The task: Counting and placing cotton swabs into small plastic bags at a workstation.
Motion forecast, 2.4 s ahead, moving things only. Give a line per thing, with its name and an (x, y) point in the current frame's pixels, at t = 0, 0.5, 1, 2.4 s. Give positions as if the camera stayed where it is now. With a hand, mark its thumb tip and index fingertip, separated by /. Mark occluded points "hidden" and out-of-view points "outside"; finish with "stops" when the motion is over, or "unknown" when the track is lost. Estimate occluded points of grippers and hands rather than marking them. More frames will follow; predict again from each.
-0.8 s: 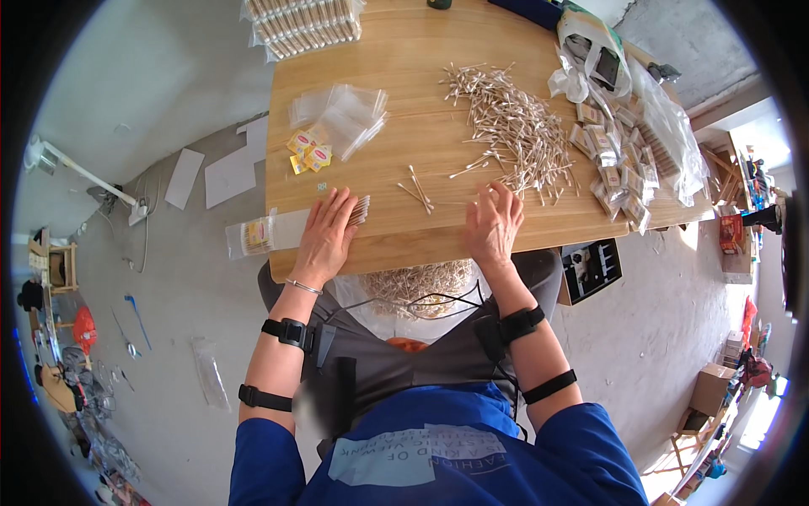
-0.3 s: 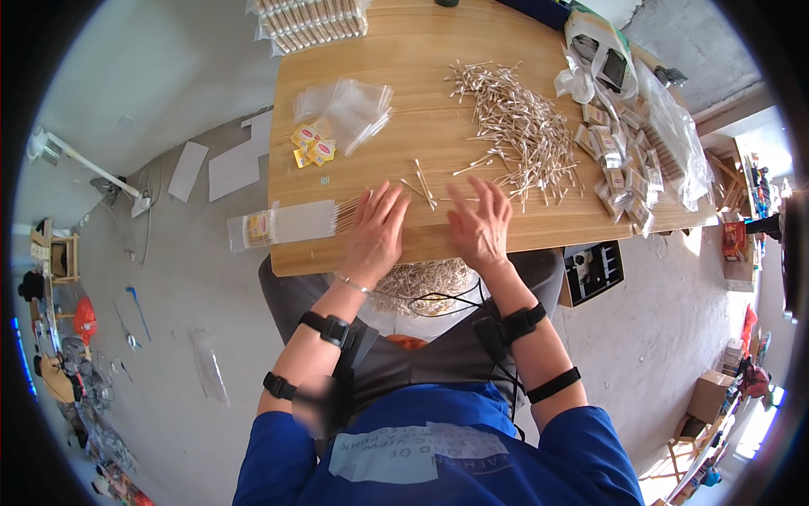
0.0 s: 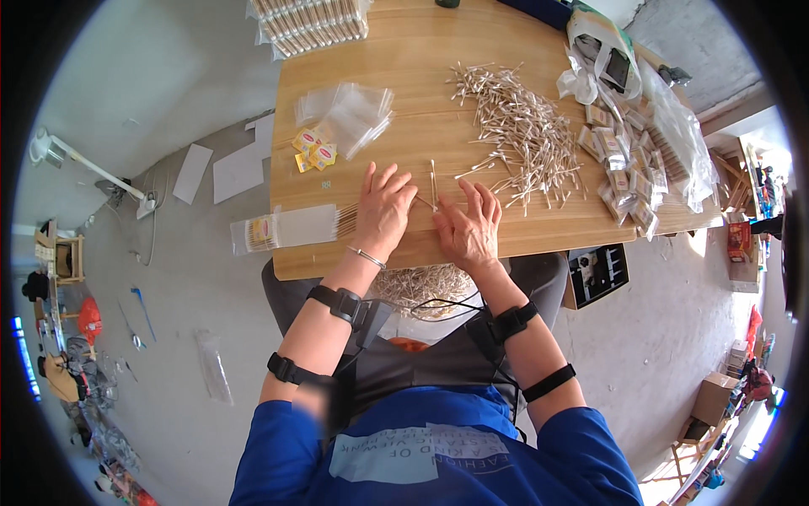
wooden cotton swab: (422, 201) (428, 227) (433, 232) (418, 229)
wooden cotton swab: (435, 197) (439, 212) stops
left hand: (409, 197)/(410, 188) (416, 218)/(414, 218) (415, 237)/(416, 235) (419, 211)/(425, 208)
right hand: (438, 218)/(438, 195) (461, 210)/(466, 192) (458, 206)/(465, 195) (425, 244)/(432, 241)

